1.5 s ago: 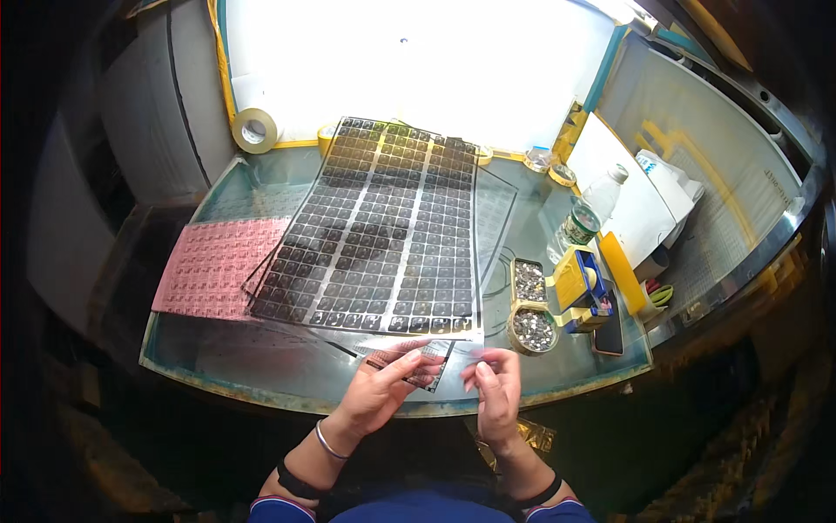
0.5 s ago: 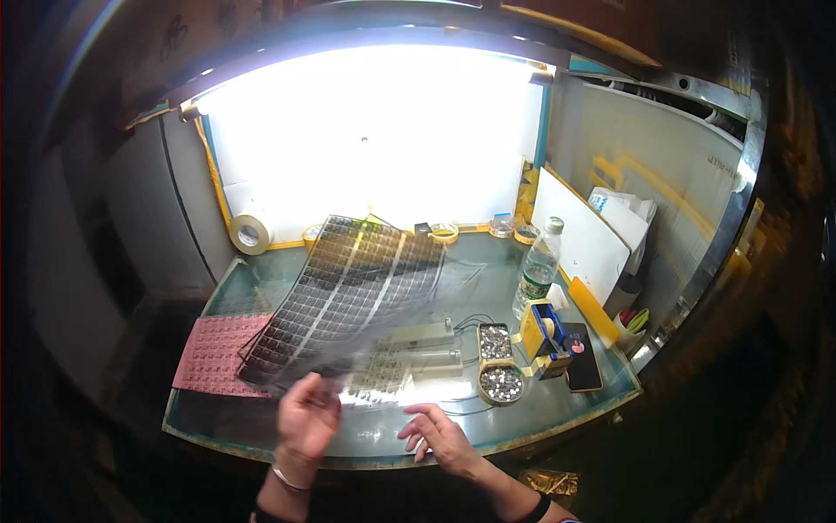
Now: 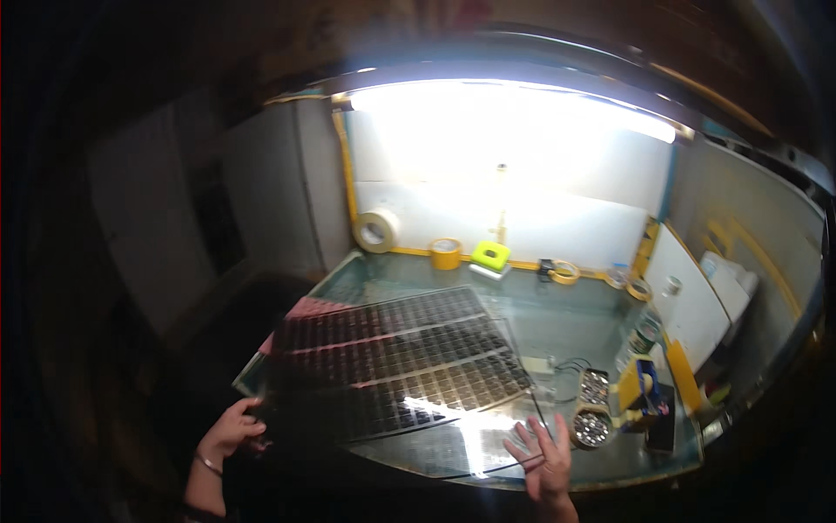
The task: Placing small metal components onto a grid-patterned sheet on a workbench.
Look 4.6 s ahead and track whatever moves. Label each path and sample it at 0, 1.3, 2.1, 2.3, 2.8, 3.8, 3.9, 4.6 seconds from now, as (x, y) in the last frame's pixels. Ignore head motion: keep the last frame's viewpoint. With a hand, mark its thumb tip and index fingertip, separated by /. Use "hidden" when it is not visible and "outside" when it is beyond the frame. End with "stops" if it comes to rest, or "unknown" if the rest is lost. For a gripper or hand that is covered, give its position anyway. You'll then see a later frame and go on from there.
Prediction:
black grid-patterned film sheet: (392, 366) (429, 380) (438, 375) (441, 370) (457, 362) (435, 372) stops
pink paper sheet: (307, 329) (312, 334) (288, 339) (277, 361) (230, 348) (329, 375) (327, 375) (331, 356)
clear printed film sheet: hidden (392, 351) (368, 357) (341, 370) (254, 347) (397, 388) (397, 389) (408, 368)
left hand: (262, 424)/(261, 404) (291, 351)/(273, 336) (264, 358)/(268, 356) (238, 376)/(244, 375) (184, 379)/(187, 371) (256, 384)/(258, 376) (259, 384)/(261, 376) (254, 353)/(265, 357)
right hand: (547, 434)/(555, 416) (539, 429)/(553, 399) (553, 425)/(562, 402) (559, 421)/(567, 399) (564, 414)/(575, 393) (542, 414)/(551, 399) (539, 418)/(549, 402) (529, 435)/(533, 417)

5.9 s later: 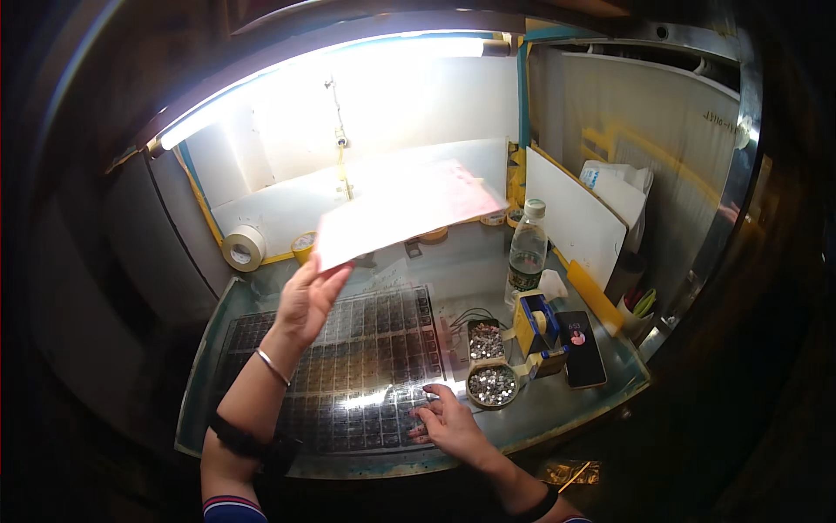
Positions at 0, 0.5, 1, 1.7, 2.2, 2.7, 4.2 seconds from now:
pink paper sheet: (408, 212) (449, 253) stops
clear printed film sheet: (346, 360) (337, 368) (322, 362) (335, 368) (284, 368) (282, 369) (290, 377)
round tin of metal pins: (492, 384) (492, 384) (492, 384) hidden hidden hidden (516, 369)
left hand: (318, 256)/(330, 251) (316, 451)/(315, 419) (337, 496)/(353, 492) (252, 433)/(255, 418) (229, 425)/(248, 444) (223, 429)/(244, 443) (388, 416)/(395, 399)
right hand: (420, 410)/(422, 392) (422, 414)/(420, 395) (454, 391)/(453, 373) (462, 381)/(465, 363) (461, 381)/(464, 363) (461, 382)/(462, 365) (493, 344)/(500, 340)

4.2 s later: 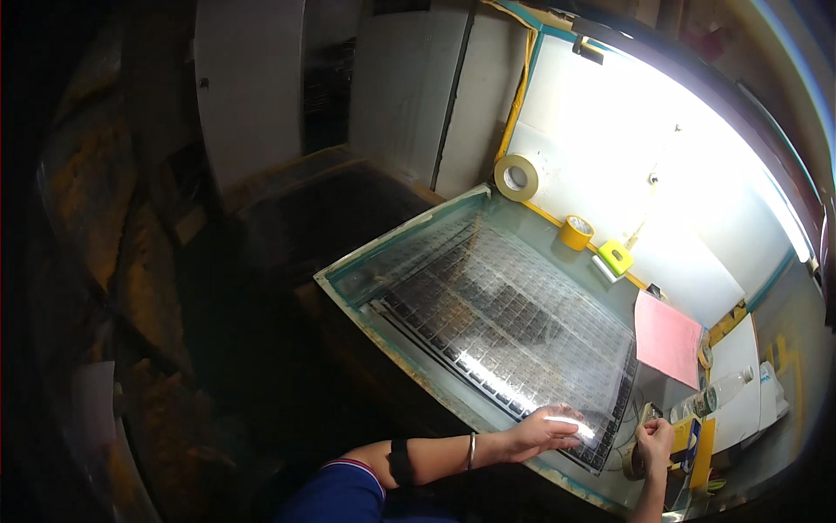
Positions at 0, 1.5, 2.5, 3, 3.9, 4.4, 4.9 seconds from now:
clear printed film sheet: (516, 327) (585, 357) (570, 352) (576, 360) stops
round tin of metal pins: (637, 458) (655, 417) stops
rectangular tin of metal pins: (649, 421) (647, 450) stops
left hand: (573, 426)/(582, 416) (577, 440)/(581, 429) (583, 431)/(589, 427) (584, 438)/(588, 432) (585, 442)/(589, 429) stops
right hand: (643, 429)/(647, 430) (632, 470)/(635, 467) (634, 461)/(637, 460) (638, 461)/(641, 459) (636, 463)/(640, 460) (626, 460)/(631, 458) (598, 465)/(607, 458)

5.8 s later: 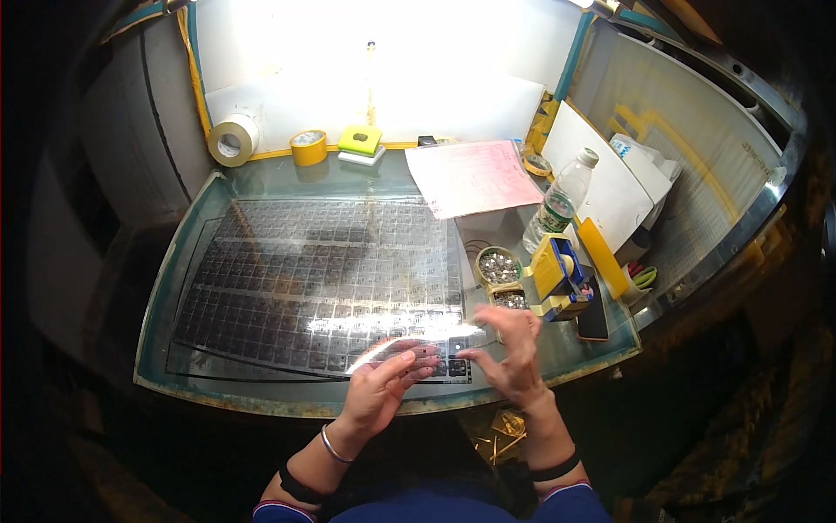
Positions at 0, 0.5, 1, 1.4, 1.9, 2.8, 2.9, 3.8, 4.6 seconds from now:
right hand: (479, 340)/(480, 335) (516, 323)/(518, 320) (519, 325)/(516, 318) (521, 325)/(518, 316) (515, 327)/(514, 318) (517, 322)/(518, 318) (516, 324)/(517, 319) (464, 360)/(463, 353) (451, 386)/(442, 366)

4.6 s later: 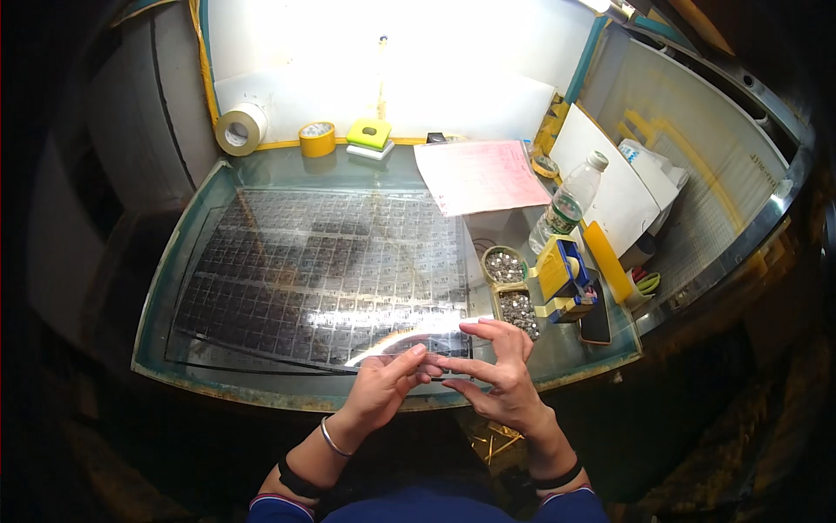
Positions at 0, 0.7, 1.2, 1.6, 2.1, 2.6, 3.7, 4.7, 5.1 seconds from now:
left hand: (416, 348)/(430, 347) (414, 348)/(432, 350) (414, 349)/(424, 342) (413, 347)/(426, 343) (415, 351)/(427, 345) (414, 349)/(425, 336) (415, 348)/(429, 341) (410, 348)/(417, 336) (413, 348)/(419, 333)
right hand: (454, 384)/(446, 363) (456, 376)/(445, 364) (453, 373)/(448, 364) (454, 370)/(448, 358) (457, 365)/(452, 361) (454, 369)/(451, 360) (449, 373)/(446, 364) (575, 302)/(580, 299) (583, 295)/(587, 299)

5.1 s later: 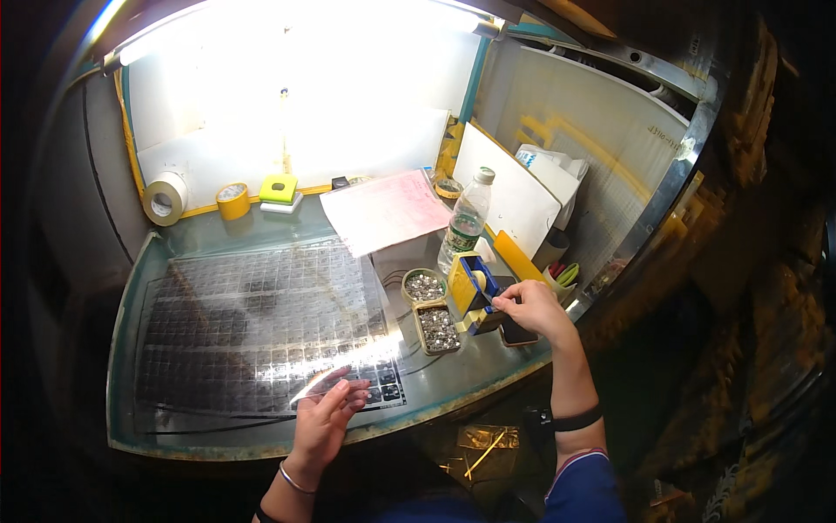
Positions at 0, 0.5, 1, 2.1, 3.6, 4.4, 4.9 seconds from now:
right hand: (497, 302)/(503, 305) (504, 309)/(509, 301) (417, 369)/(421, 364) (393, 370)/(400, 358) (496, 295)/(503, 295) (398, 392)/(406, 385) (377, 396)/(382, 391)

